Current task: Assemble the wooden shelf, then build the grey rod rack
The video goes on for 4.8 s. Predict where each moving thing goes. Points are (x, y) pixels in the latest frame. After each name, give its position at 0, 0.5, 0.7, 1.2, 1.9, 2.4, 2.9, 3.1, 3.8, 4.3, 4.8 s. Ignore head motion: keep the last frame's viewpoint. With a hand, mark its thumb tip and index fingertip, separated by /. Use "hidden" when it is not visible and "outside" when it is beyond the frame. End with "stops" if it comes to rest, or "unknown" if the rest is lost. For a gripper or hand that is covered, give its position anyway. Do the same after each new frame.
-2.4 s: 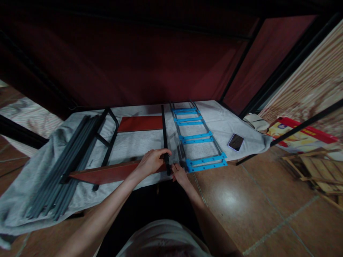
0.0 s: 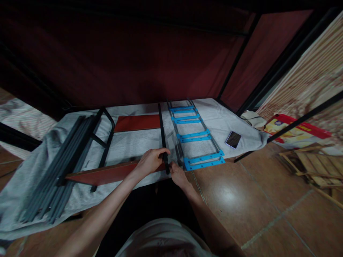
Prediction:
black metal side frame: (163, 140) (164, 140) (164, 140) (164, 140) (164, 141) (164, 140) (164, 140) (163, 140) (159, 135) stops
brown wooden shelf board: (113, 173) (113, 173) (113, 173) (114, 174) (114, 174) (114, 174) (115, 173) (114, 174) (128, 175) (131, 175) (131, 174)
left hand: (163, 159)/(171, 155) (162, 160)/(171, 155) (163, 160)/(171, 156) (163, 160)/(171, 156) (162, 162)/(172, 153) (161, 163)/(162, 156) (161, 163)/(166, 159) (161, 163)/(166, 159) (42, 182)/(54, 180) (58, 179)/(64, 184) (58, 181)/(67, 183)
right hand: (172, 169)/(168, 169) (172, 169)/(168, 168) (172, 169)/(168, 169) (172, 169)/(168, 169) (175, 161)/(172, 161) (171, 159)/(170, 159) (171, 158)/(170, 161) (170, 158)/(170, 162) (170, 161)/(171, 163) (169, 158)/(173, 162) (168, 158)/(173, 165)

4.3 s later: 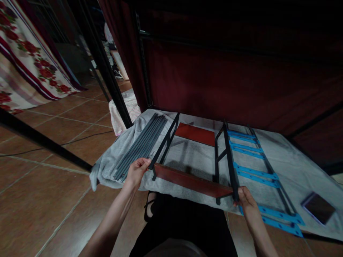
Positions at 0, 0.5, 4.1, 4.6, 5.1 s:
black metal side frame: (167, 140) (167, 141) hidden (160, 150) (163, 146)
brown wooden shelf board: (190, 182) (190, 181) (193, 198) stops
right hand: (238, 189)/(237, 194) (239, 189)/(238, 198) (193, 131)/(193, 131) stops

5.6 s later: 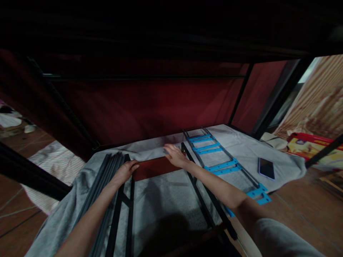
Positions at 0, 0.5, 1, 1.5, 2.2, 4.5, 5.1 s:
black metal side frame: (200, 184) (199, 179) (199, 179) (199, 179) (196, 177) (192, 182) (191, 181)
red-brown wooden shelf board: (156, 168) (160, 166) (160, 167) (160, 166) (159, 167) (166, 166) (165, 166)
left hand: (139, 166)/(140, 166) (139, 165)/(139, 167) (139, 165)/(140, 166) (141, 166)/(139, 168) (124, 163)/(128, 164) (120, 173)/(122, 174) (122, 171)/(124, 172)
right hand: (169, 155)/(165, 149) (187, 151)/(184, 151) unknown

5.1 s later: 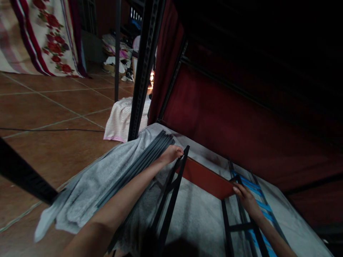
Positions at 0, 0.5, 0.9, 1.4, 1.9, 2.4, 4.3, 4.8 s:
black metal side frame: (241, 227) (245, 227) (266, 235) stops
right hand: (235, 190)/(233, 184) (234, 188)/(229, 182) (210, 174)/(206, 167) (187, 158)/(185, 156) stops

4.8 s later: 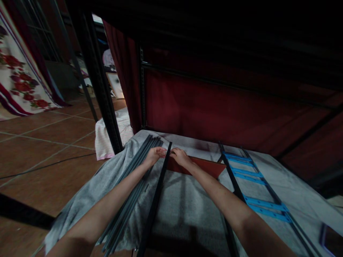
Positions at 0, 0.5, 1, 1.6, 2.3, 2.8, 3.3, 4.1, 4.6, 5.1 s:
left hand: (168, 152)/(166, 152) (168, 152)/(167, 148) (169, 152)/(166, 151) (167, 149)/(164, 151) (168, 151)/(166, 149) (168, 149)/(166, 150) (169, 150)/(167, 152) (166, 154)/(164, 158) (165, 169)/(165, 169) (165, 167)/(163, 169)
right hand: (170, 154)/(169, 154) (170, 154)/(169, 154) (170, 154)/(169, 153) (170, 154)/(169, 153) (170, 154)/(169, 153) (170, 154)/(169, 153) (173, 155)/(172, 150) (181, 159)/(180, 151) (171, 158)/(165, 151) (171, 160)/(166, 155)

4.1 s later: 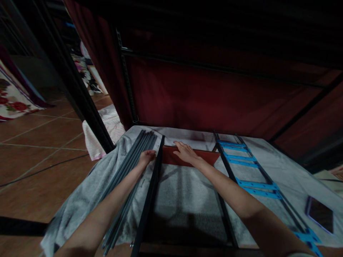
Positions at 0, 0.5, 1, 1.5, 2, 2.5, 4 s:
left hand: (158, 149)/(157, 153) (160, 163)/(160, 163) (159, 162)/(157, 164) (160, 164)/(160, 165) (157, 165)/(160, 165) stops
right hand: (175, 152)/(173, 144) (164, 152)/(157, 146) (164, 154)/(159, 150) stops

